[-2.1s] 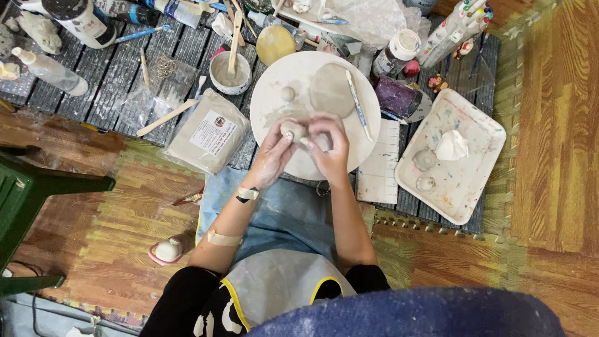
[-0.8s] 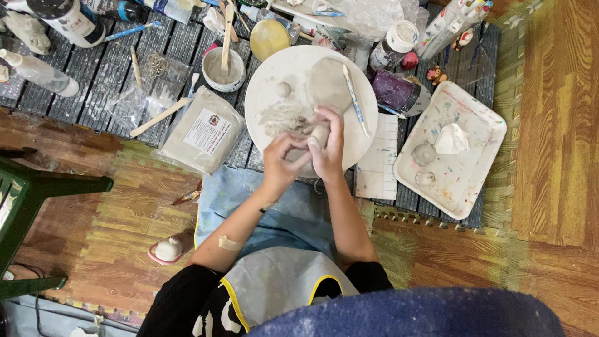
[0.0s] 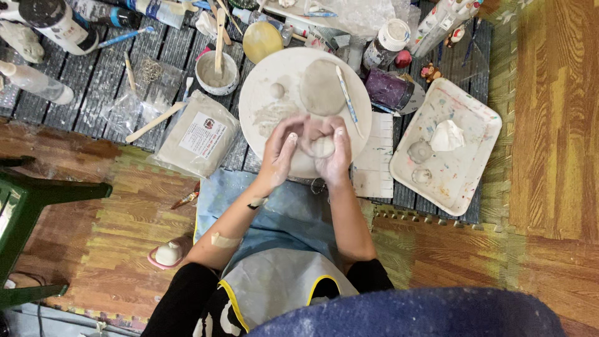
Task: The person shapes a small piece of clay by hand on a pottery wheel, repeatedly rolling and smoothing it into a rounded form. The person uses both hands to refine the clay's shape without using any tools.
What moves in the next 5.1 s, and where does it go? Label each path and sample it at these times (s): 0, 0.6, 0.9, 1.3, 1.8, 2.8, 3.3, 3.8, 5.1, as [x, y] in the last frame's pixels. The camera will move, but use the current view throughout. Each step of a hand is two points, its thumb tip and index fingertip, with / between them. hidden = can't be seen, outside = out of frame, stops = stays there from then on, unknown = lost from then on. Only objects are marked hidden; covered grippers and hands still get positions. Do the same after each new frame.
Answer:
grey clay ball: [323, 147] [294, 144] [278, 143] [286, 134] [320, 150] [309, 145] [303, 143] stops
left hand: [294, 134]/[302, 119] [309, 135]/[315, 139] [296, 126]/[294, 151] [266, 119]/[292, 117] [279, 130]/[279, 112] [307, 154]/[302, 136] [309, 150]/[294, 136] [308, 149]/[295, 140] [306, 150]/[293, 135]
right hand: [341, 128]/[329, 137] [308, 133]/[315, 109] [330, 136]/[340, 119] [336, 125]/[338, 106] [349, 133]/[326, 154] [309, 131]/[304, 108] [312, 134]/[301, 125] stops

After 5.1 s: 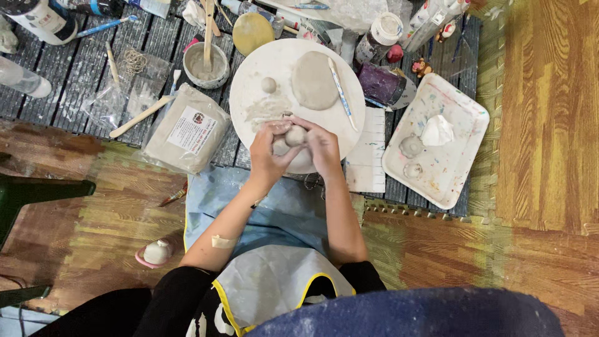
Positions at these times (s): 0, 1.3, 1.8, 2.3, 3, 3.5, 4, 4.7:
grey clay ball: [295, 137] [297, 134] [291, 131] [296, 137] [289, 138] [319, 139] [319, 145] [318, 155]
left hand: [300, 145]/[286, 129] [298, 146]/[291, 115] [288, 137]/[288, 118] [293, 142]/[291, 123] [299, 145]/[280, 120] [331, 141]/[322, 99] [287, 108]/[300, 66] [317, 167]/[322, 133]
right hand: [308, 130]/[294, 120] [302, 139]/[302, 121] [300, 135]/[303, 113] [288, 147]/[295, 118] [288, 150]/[290, 121] [342, 126]/[339, 76] [289, 187]/[311, 110] [370, 133]/[395, 76]

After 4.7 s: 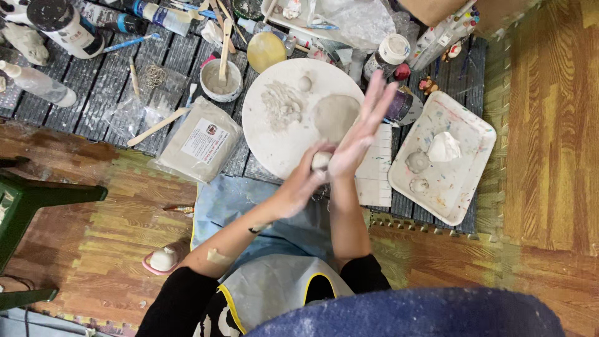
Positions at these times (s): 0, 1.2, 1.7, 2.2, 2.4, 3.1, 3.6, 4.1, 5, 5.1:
grey clay ball: [321, 162] [256, 137] [256, 136] [264, 139] [261, 136] [264, 139] [274, 151] [286, 147] [302, 155] [304, 156]
left hand: [320, 174]/[325, 142] [265, 146]/[251, 119] [268, 146]/[253, 121] [274, 150]/[261, 123] [270, 148]/[257, 121] [272, 151]/[261, 124] [284, 163]/[263, 132] [292, 156]/[284, 134] [273, 140]/[308, 112] [267, 158]/[314, 126]
right hand: [371, 141]/[394, 89] [313, 140]/[305, 126] [312, 137]/[307, 124] [286, 144]/[294, 126] [287, 140]/[291, 129] [305, 136]/[308, 122] [294, 153]/[296, 130] [294, 151]/[295, 133] [288, 166]/[307, 119] [301, 161]/[321, 107]

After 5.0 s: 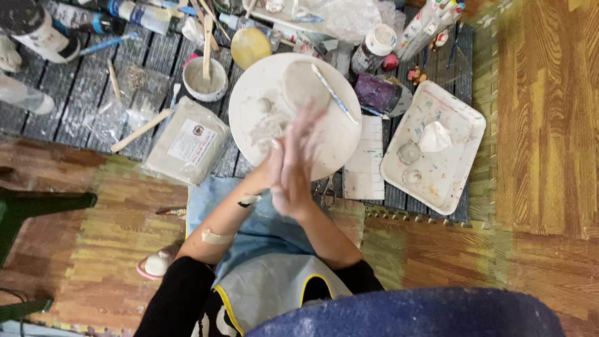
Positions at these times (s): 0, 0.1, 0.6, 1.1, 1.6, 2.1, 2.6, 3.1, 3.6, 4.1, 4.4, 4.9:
grey clay ball: [296, 154] [298, 155] [309, 160] [295, 162] [303, 167] [312, 173] [318, 170] [306, 174] [292, 178] [311, 188] [309, 180] [301, 182]
left hand: [266, 140]/[301, 110] [260, 159]/[308, 124] [298, 163]/[315, 140] [306, 172]/[298, 140] [300, 152]/[304, 112] [287, 174]/[310, 115] [268, 182]/[315, 117] [317, 200]/[344, 138] [239, 185]/[283, 104] [288, 187]/[306, 119] [278, 182]/[297, 118] [288, 172]/[318, 118]
right hand: [281, 166]/[300, 117] [294, 160]/[313, 105] [345, 144]/[353, 96] [315, 166]/[295, 140] [303, 146]/[315, 112] [331, 143]/[336, 103] [358, 154]/[363, 106] [382, 142]/[377, 98] [325, 178]/[342, 121] [340, 196]/[349, 148] [339, 194]/[364, 145] [321, 196]/[338, 138]

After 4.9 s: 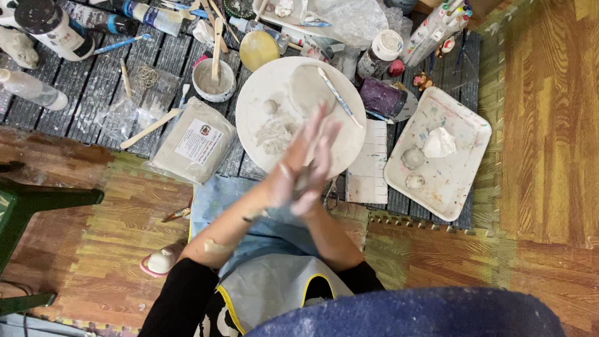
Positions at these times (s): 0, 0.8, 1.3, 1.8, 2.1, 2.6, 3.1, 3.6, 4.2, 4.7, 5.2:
grey clay ball: [301, 181] [295, 168] [293, 153] [298, 153] [297, 149] [297, 166] [304, 166] [311, 167] [297, 157] stops
left hand: [289, 170]/[320, 118] [280, 147]/[295, 95] [303, 163]/[290, 137] [298, 169]/[294, 138] [297, 163]/[291, 138] [294, 141]/[317, 108] [304, 173]/[316, 118] [317, 179]/[319, 147] [308, 168]/[292, 141] [286, 140]/[298, 114] [316, 165]/[327, 125]
right hand: [321, 195]/[340, 138] [331, 166]/[342, 103] [317, 141]/[315, 123] [304, 152]/[294, 138] [295, 158]/[301, 133] [301, 169]/[329, 126] [327, 179]/[358, 128] [372, 144]/[395, 114] [301, 161]/[306, 140] [314, 159]/[308, 132] [339, 152]/[342, 114]

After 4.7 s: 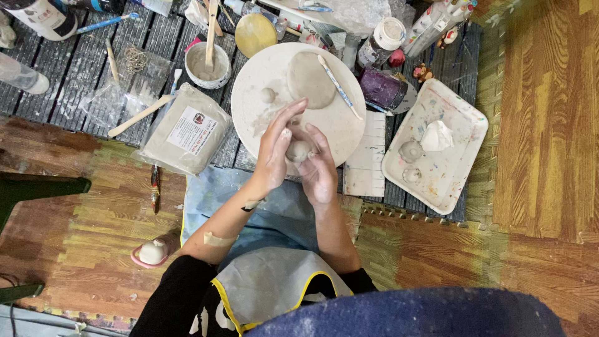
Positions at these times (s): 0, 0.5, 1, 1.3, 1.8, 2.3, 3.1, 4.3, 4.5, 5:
grey clay ball: [299, 151] [301, 154] [305, 159] [318, 163] [309, 146] [305, 150] [299, 147] [300, 151] [302, 153] [303, 157]
left hand: [288, 134]/[301, 107] [319, 160]/[330, 120] [302, 151]/[314, 112] [323, 179]/[325, 148] [304, 165]/[296, 131] [304, 161]/[299, 138] [299, 159]/[296, 137] [303, 161]/[295, 143] [302, 163]/[296, 145] [311, 168]/[295, 148]
right hand: [315, 154]/[309, 125] [342, 147]/[345, 108] [332, 168]/[349, 105] [393, 149]/[414, 97] [307, 153]/[303, 132] [302, 159]/[308, 128] [310, 153]/[307, 135] [306, 152]/[306, 136] [303, 152]/[305, 138] [329, 143]/[310, 139]

